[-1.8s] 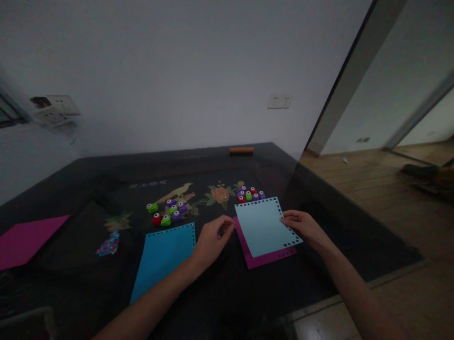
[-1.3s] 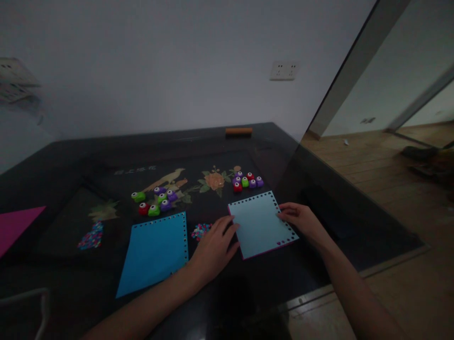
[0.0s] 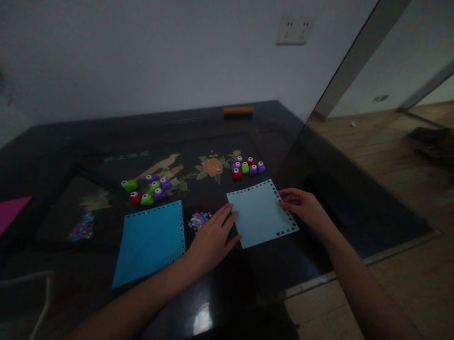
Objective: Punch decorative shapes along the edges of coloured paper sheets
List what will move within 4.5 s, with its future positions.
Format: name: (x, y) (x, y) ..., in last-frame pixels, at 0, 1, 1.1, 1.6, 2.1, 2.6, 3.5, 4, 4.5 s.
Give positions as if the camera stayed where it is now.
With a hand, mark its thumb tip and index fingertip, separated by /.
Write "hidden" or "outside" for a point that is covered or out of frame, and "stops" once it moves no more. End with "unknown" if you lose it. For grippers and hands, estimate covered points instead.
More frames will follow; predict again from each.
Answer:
left hand: (237, 236)/(239, 214) (237, 235)/(239, 214) (238, 236)/(240, 214) (230, 229)/(239, 211) (147, 212)/(155, 204) (153, 222)/(160, 210) (159, 231)/(158, 208) (158, 231)/(155, 212) (131, 210)/(127, 197)
right hand: (278, 204)/(277, 196) (280, 201)/(278, 197) (280, 202)/(278, 197) (280, 200)/(279, 198) (280, 198)/(281, 195) (225, 202)/(220, 194) (175, 223)/(171, 205) (177, 222)/(172, 209) (167, 209)/(174, 209)

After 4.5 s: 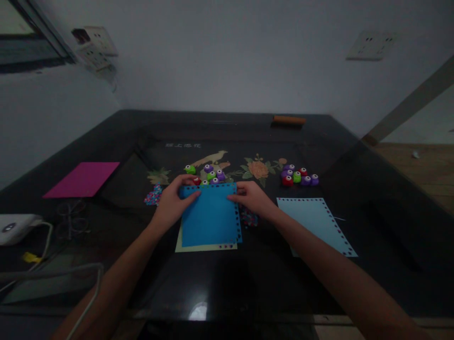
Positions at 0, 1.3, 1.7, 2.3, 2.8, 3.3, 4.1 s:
bright blue paper sheet: (211, 214) (258, 193) (251, 191) (252, 195) (256, 193) (262, 187) (265, 183)
left hand: (200, 191)/(196, 179) (243, 203)/(231, 218) (238, 204)/(226, 218) (240, 208)/(228, 221) (236, 201)/(230, 213) (196, 171)/(197, 172) (199, 184)/(198, 179)
right hand: (227, 197)/(234, 199) (284, 192)/(287, 208) (276, 199)/(280, 213) (268, 212)/(269, 215) (269, 210)/(270, 212) (272, 204)/(271, 205) (275, 201)/(273, 202)

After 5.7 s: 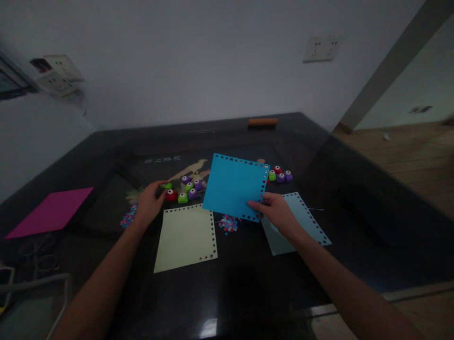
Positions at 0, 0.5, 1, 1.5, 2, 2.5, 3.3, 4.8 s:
bright blue paper sheet: (236, 187) (236, 187) (240, 183) (239, 184) (251, 167) (247, 172) (235, 188) (235, 188)
green craft punch: (167, 186) (165, 189) (165, 188) (157, 184) (210, 197) (226, 219) (225, 220) (223, 222)
left hand: (167, 191)/(168, 183) (167, 192)/(163, 181) (167, 192)/(164, 181) (162, 187)/(159, 179) (206, 197)/(207, 188) (229, 225)/(229, 216) (231, 227)/(229, 219) (229, 225)/(223, 227)
right hand: (247, 203)/(247, 203) (247, 203)/(248, 203) (250, 199)/(251, 200) (249, 200)/(249, 200) (258, 192)/(258, 191) (251, 199)/(252, 200) (244, 210)/(245, 214) (236, 217)/(236, 210)

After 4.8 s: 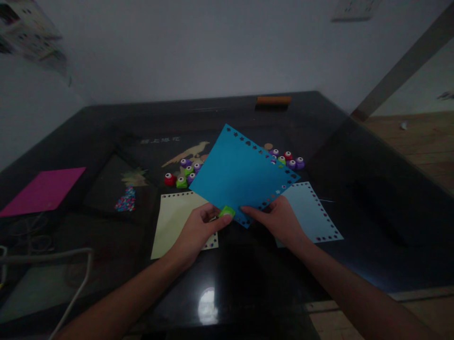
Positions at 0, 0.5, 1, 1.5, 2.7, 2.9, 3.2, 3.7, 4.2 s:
right hand: (241, 207)/(240, 199) (241, 207)/(241, 202) (241, 207)/(241, 200) (242, 207)/(241, 199) (242, 207)/(243, 206) (242, 208)/(243, 210) (242, 208)/(243, 209) (241, 208)/(242, 204) (242, 208)/(242, 200)

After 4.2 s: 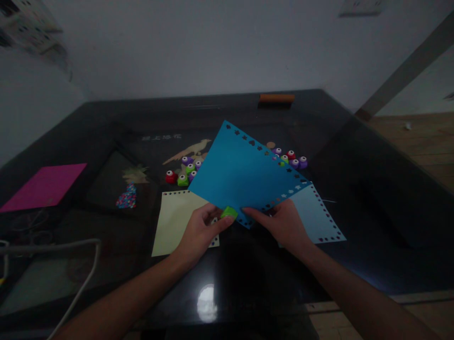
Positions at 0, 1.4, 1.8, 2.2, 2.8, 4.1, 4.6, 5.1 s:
bright blue paper sheet: (244, 174) (246, 172) (253, 165) (255, 162) (256, 161) (256, 160) (254, 162) (334, 148)
green craft punch: (230, 214) (234, 214) (230, 211) (226, 209) (224, 207) (228, 211) (228, 212) (248, 192)
left hand: (235, 217)/(233, 211) (240, 219)/(236, 214) (234, 215)/(238, 207) (225, 205)/(234, 204) (226, 199)/(231, 203) (229, 215)/(235, 203) (232, 216)/(236, 207) (249, 197)/(253, 186)
right hand: (244, 208)/(244, 200) (247, 203)/(247, 201) (251, 198)/(252, 196) (253, 197)/(253, 194) (253, 197)/(254, 196) (255, 195)/(254, 192) (261, 188)/(267, 198) (340, 173)/(334, 165)

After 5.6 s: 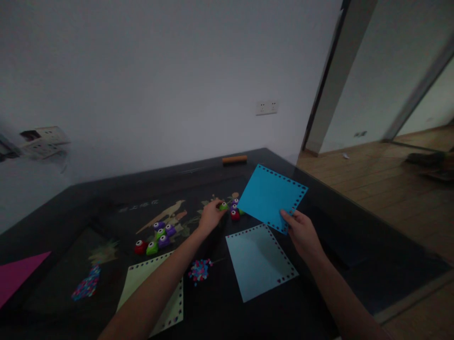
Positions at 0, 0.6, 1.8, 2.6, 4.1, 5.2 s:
bright blue paper sheet: (272, 197) (268, 202) (252, 236) (258, 255) stops
left hand: (226, 210)/(225, 204) (225, 200)/(228, 199) (225, 237)/(226, 251) (235, 277)/(236, 249) (237, 286)/(237, 251) (237, 284)/(237, 247)
right hand: (279, 210)/(278, 207) (277, 213)/(274, 209) (268, 225)/(270, 220) (272, 239)/(270, 230) (271, 240)/(269, 231) (273, 234)/(275, 231)

